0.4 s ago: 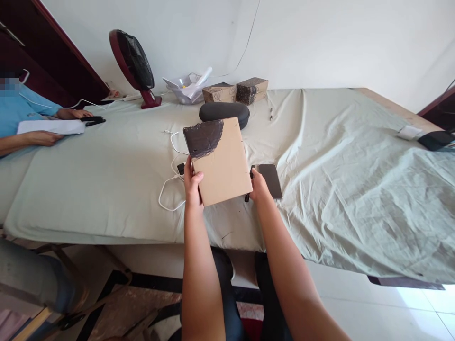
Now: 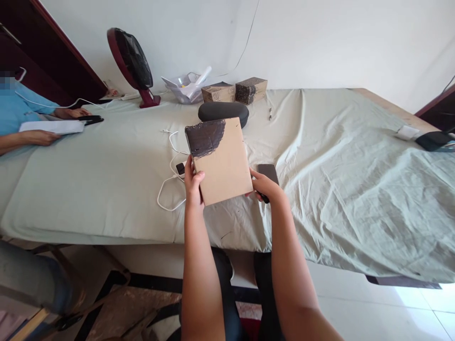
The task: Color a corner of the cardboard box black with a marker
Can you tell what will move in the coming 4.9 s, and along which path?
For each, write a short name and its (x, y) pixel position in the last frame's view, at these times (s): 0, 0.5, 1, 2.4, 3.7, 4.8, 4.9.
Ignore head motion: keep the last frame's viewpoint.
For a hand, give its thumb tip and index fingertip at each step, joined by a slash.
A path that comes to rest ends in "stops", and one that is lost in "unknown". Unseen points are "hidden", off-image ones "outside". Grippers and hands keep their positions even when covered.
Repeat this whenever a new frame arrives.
cardboard box with a black-colored corner: (220, 161) (222, 162) (228, 174) (224, 169) hidden (230, 151) (230, 151)
black marker: (262, 193) (299, 158) (264, 172) (253, 187) (242, 191) (252, 189) (253, 188)
left hand: (203, 172)/(197, 156) (209, 176)/(195, 153) (216, 189)/(195, 156) (218, 190)/(196, 156) unknown
right hand: (249, 187)/(244, 173) (276, 145)/(276, 148) (245, 156)/(246, 152) (234, 174)/(237, 175) (223, 178)/(225, 179) (236, 168)/(240, 172) (236, 167)/(240, 170)

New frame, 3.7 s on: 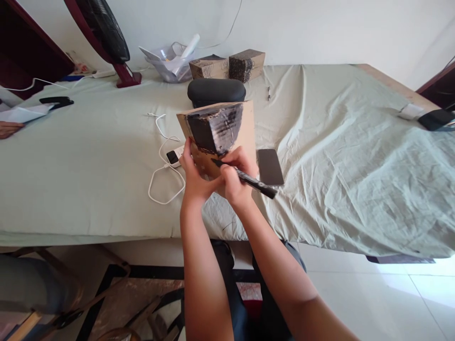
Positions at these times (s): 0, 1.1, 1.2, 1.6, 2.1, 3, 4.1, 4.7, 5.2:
black marker: (246, 179) (257, 177) (258, 176) (261, 175) (262, 171) (276, 173) (276, 161) (262, 163) (267, 159)
right hand: (223, 166)/(225, 167) (237, 153)/(242, 157) (237, 152)/(242, 155) (240, 150)/(244, 153) (240, 149)/(245, 153) (254, 147)/(259, 154) (250, 150)/(255, 144) (244, 154)/(247, 152) (245, 150)/(251, 149)

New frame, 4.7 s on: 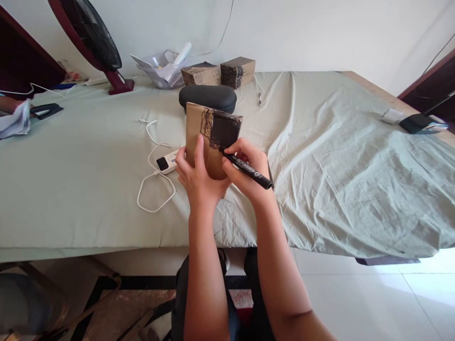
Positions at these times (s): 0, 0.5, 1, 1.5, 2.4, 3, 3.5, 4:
cardboard box with a black-colored corner: (213, 140) (214, 139) (216, 140) (224, 141) (209, 146) (204, 147) (202, 147) (199, 148)
black marker: (247, 170) (251, 167) (246, 163) (267, 160) (245, 168) (245, 185) (244, 182) (244, 168)
left hand: (228, 169)/(199, 137) (230, 168)/(200, 137) (228, 169)/(204, 137) (233, 177)/(215, 138) (210, 179)/(181, 143) (209, 180)/(177, 149) stops
right hand: (229, 161)/(231, 160) (229, 157)/(235, 157) (225, 152)/(229, 153) (250, 135)/(253, 138) (249, 163)/(245, 159) (244, 189)/(245, 184) (240, 180)/(243, 175) (242, 166)/(246, 162)

